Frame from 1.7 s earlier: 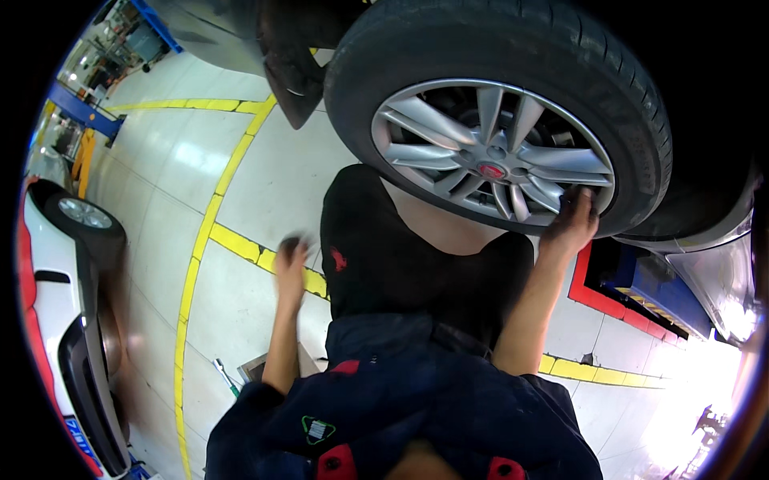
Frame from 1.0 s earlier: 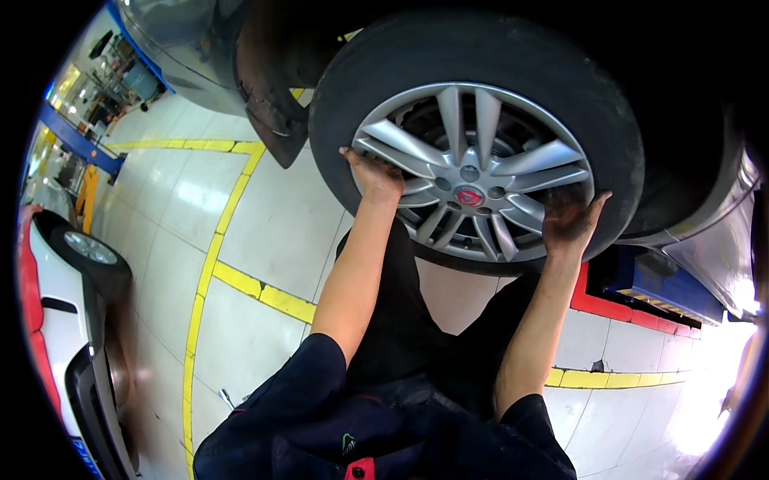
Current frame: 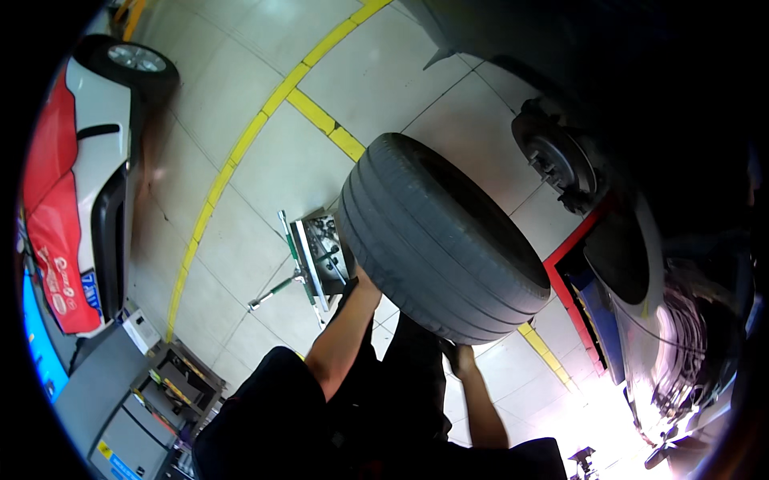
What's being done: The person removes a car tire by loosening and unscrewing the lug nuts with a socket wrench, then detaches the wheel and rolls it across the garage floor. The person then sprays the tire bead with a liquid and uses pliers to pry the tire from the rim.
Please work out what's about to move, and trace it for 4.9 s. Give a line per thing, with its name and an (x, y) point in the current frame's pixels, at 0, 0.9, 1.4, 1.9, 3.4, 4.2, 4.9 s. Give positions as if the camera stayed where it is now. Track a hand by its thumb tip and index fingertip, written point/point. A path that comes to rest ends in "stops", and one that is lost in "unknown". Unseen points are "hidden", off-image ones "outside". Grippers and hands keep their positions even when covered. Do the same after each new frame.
car wheel with black tire and silver rim: (440, 240) (371, 153) (339, 119) (309, 34) outside outside outside
left hand: (369, 246)/(390, 237) (299, 150)/(294, 156) (307, 191)/(270, 160) (278, 65)/(257, 73) outside outside outside
right hand: (461, 332)/(451, 328) (420, 152)/(449, 135) (423, 155)/(437, 152) (364, 71)/(387, 65) outside outside outside

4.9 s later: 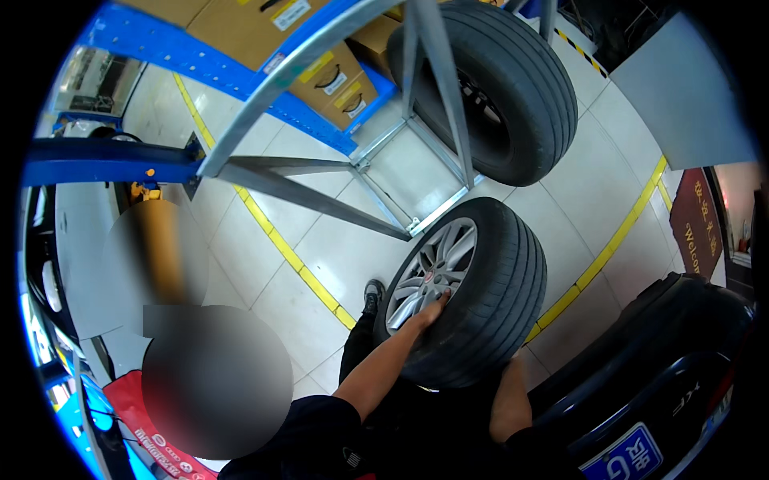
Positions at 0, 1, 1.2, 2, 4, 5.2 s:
car wheel with black tire and silver rim: (463, 292) (444, 268) (417, 244) (428, 271) (458, 263) (437, 269)
left hand: (447, 288)/(452, 303) (390, 300)/(420, 296) (354, 272)/(392, 265) (403, 299)/(371, 290) (409, 240)/(391, 194) (382, 273)/(361, 213)
right hand: (523, 321)/(505, 318) (513, 264)/(490, 267) (481, 212)/(461, 220) (475, 193)/(466, 207) (513, 362)/(515, 359) (507, 360)/(508, 361)

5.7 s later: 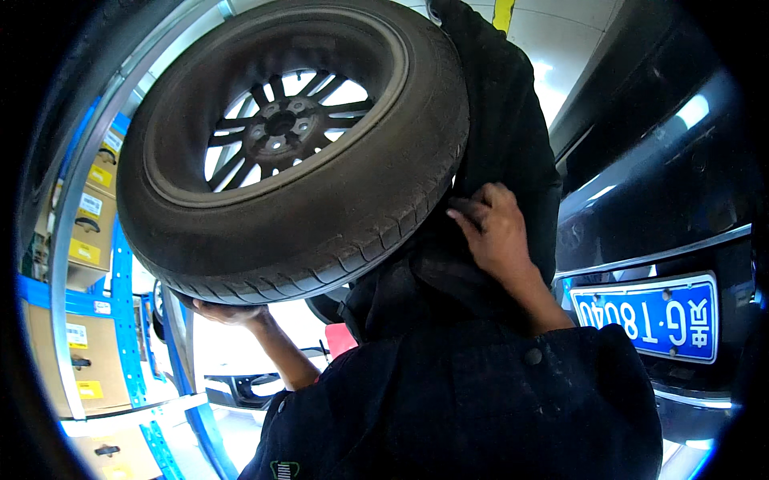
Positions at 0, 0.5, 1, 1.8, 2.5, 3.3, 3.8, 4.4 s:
car wheel with black tire and silver rim: (291, 149) (317, 126) (330, 119) (313, 141) (418, 72) hidden hidden hidden
left hand: (249, 295)/(193, 293) (251, 286)/(187, 290) (251, 288)/(193, 290) (225, 282)/(195, 278) (278, 155)/(251, 138) outside unknown
right hand: (456, 218)/(460, 203) (461, 144)/(455, 129) (464, 133)/(462, 118) (437, 177)/(468, 146) (431, 124)/(466, 83) unknown

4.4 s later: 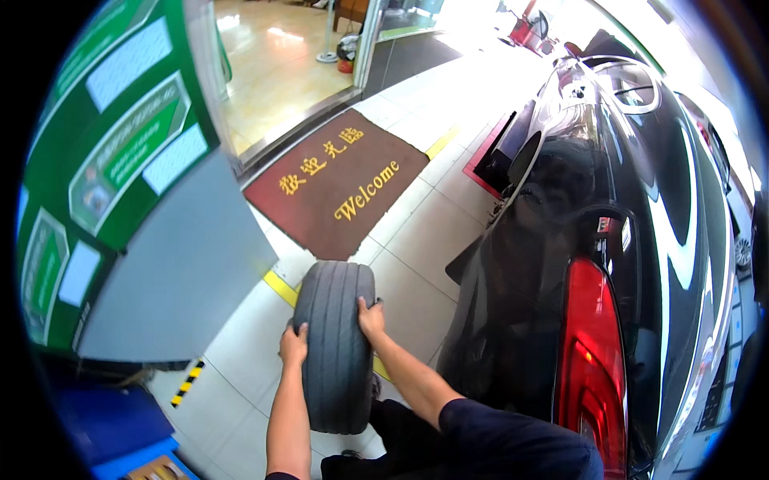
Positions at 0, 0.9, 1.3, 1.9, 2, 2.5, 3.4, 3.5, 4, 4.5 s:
car wheel with black tire and silver rim: (335, 346) (393, 177) (418, 138) (445, 108) (447, 106) (469, 85) (492, 66) (489, 63) (497, 61) (498, 57)
left hand: (302, 328)/(290, 325) (359, 190)/(353, 185) (391, 147)/(379, 145) (377, 97)/(368, 99) (370, 101)/(360, 103) (438, 101)/(431, 103) (489, 66)/(485, 63) (491, 65)/(487, 62) (490, 56)/(482, 55) (498, 59)/(490, 55)
right hand: (358, 303)/(378, 303) (405, 210)/(417, 211) (442, 160)/(441, 166) (459, 120)/(460, 127) (462, 114)/(462, 122) (472, 88)/(479, 94) (526, 84)/(528, 91) (524, 79)/(526, 85) (519, 80)/(517, 85) (510, 60)/(506, 66)

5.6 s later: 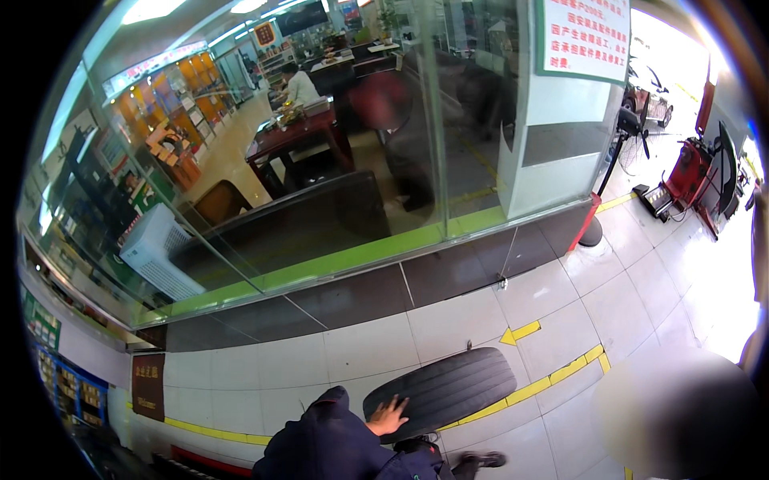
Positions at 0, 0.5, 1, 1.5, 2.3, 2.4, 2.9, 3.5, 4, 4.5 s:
car wheel with black tire and silver rim: (441, 394) (534, 360) (601, 338) (638, 305) (682, 277) (684, 277) (709, 268) (721, 247) (730, 247) (733, 247)
left hand: (412, 416)/(410, 397) (520, 350)/(515, 342) (601, 351)/(588, 317) (631, 302)/(619, 283) (678, 268)/(672, 256) (680, 275)/(671, 262) (713, 266)/(707, 264) (726, 249)/(723, 247) (732, 245)/(728, 242) (733, 242)/(731, 245)
right hand: (503, 458)/(504, 458) (596, 452)/(595, 452) (654, 420)/(650, 425) (675, 408)/(670, 414) (721, 340)/(717, 344) (722, 349)/(718, 353) (725, 330)/(723, 333) (743, 291)/(741, 294) (749, 287)/(747, 290) unknown

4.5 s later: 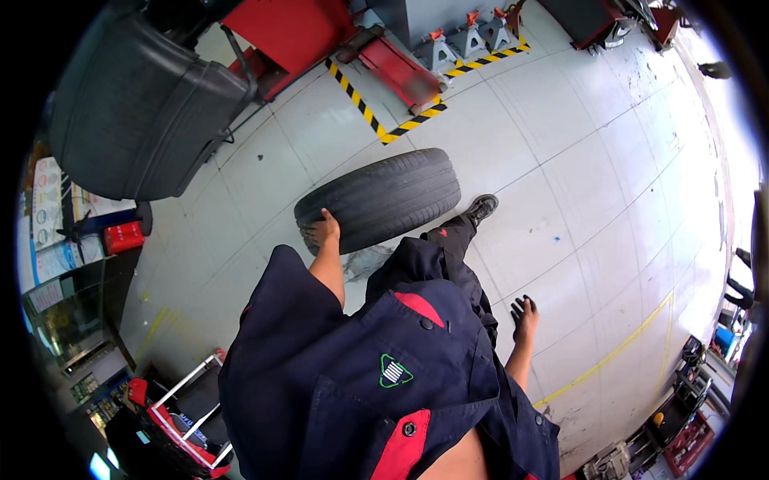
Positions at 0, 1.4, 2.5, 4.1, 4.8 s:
car wheel with black tire and silver rim: (379, 200) (686, 66) (661, 65) (660, 83) (681, 141)
white and red spray bottle: hidden hidden outside hidden (661, 85)
left hand: (326, 209)/(306, 221) (694, 77)/(689, 68) (665, 70)/(659, 58) (665, 86)/(663, 87) (701, 166)/(697, 170)
right hand: (525, 298)/(521, 294) (697, 151)/(693, 151) (694, 81)/(691, 81) unknown

